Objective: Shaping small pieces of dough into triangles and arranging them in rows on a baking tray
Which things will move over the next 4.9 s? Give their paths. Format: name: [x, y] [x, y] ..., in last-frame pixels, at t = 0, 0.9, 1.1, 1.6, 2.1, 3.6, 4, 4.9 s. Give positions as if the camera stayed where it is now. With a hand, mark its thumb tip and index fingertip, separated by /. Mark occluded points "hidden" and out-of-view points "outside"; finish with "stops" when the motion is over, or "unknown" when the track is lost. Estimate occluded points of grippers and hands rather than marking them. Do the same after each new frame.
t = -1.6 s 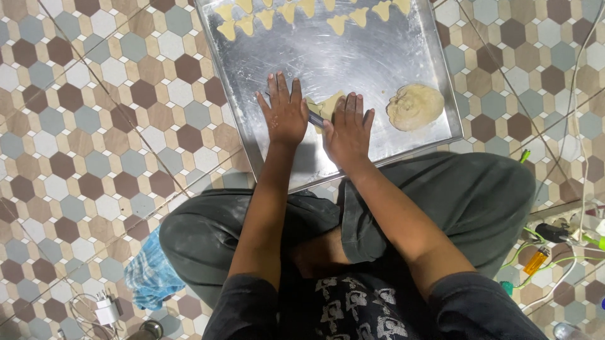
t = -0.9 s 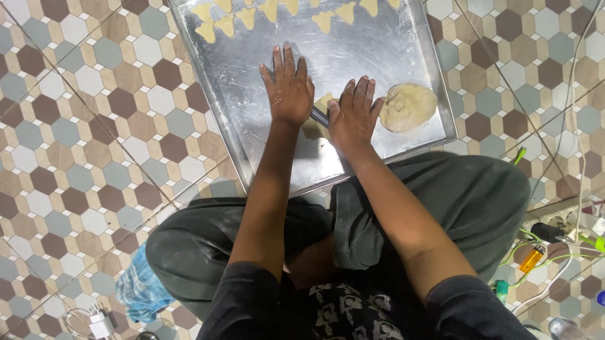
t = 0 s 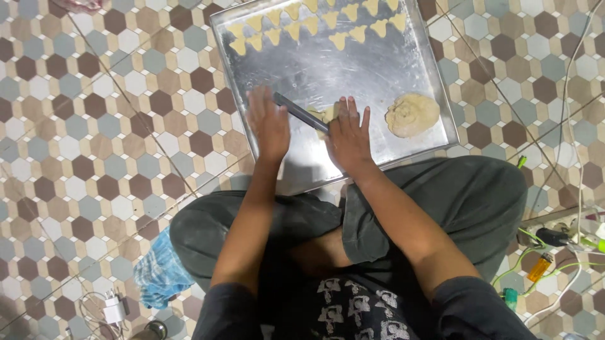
gray pipe rolling pin: [310, 119] [315, 115] [315, 118] [309, 120] [320, 113] [398, 76] [396, 74] [401, 71]
small metal cookie cutter: hidden [314, 124] [314, 124] [314, 124] [314, 124] [302, 108] [334, 126] [334, 120]
left hand: [283, 107]/[268, 86] [315, 140]/[310, 136] [313, 139]/[308, 137] [311, 139]/[307, 140] [312, 139]/[307, 140] [302, 121]/[302, 124] [330, 137]/[328, 143] [327, 132]/[328, 136]
right hand: [325, 137]/[335, 122] [330, 144]/[341, 139] [328, 143]/[338, 142] [324, 146]/[335, 144] [330, 140]/[341, 142] [396, 124]/[388, 124] [392, 121]/[385, 122] [394, 118]/[385, 121]

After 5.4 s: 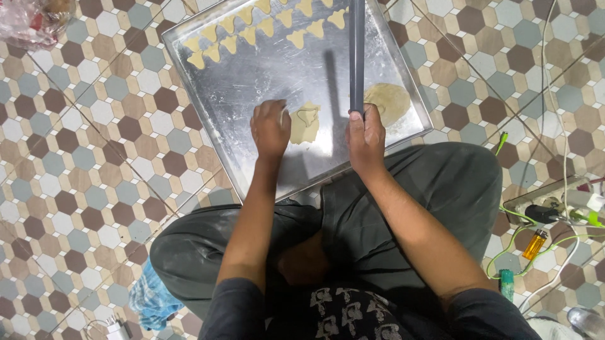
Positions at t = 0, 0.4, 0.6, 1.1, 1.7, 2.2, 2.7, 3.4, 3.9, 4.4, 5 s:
gray pipe rolling pin: [356, 62] [355, 63] [352, 65] [350, 66] [351, 67] [350, 67] [348, 70] [302, 112] [303, 126] stops
left hand: [287, 113]/[286, 103] [312, 130]/[294, 111] [310, 128]/[298, 110] [300, 126]/[299, 112] [297, 120]/[298, 121] [288, 119]/[291, 111] [312, 133]/[286, 112] [271, 101]/[258, 83] [291, 97]/[276, 80] [293, 99]/[279, 83] [293, 99]/[282, 84]
right hand: [356, 113]/[348, 117] [356, 114]/[347, 118] [354, 115]/[345, 119] [352, 116]/[345, 120] [353, 116]/[345, 120] [351, 116]/[344, 120] [350, 118]/[343, 122] [324, 132]/[326, 130] [317, 142]/[325, 131] [312, 139]/[321, 124] [318, 130]/[331, 109]

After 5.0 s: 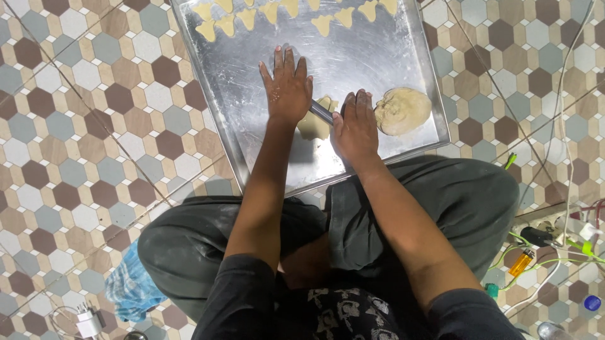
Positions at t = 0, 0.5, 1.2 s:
left hand: [311, 77]/[301, 59] [315, 75]/[306, 52] [318, 70]/[308, 49]
right hand: [335, 116]/[351, 95] [343, 111]/[354, 89] [344, 105]/[360, 80]

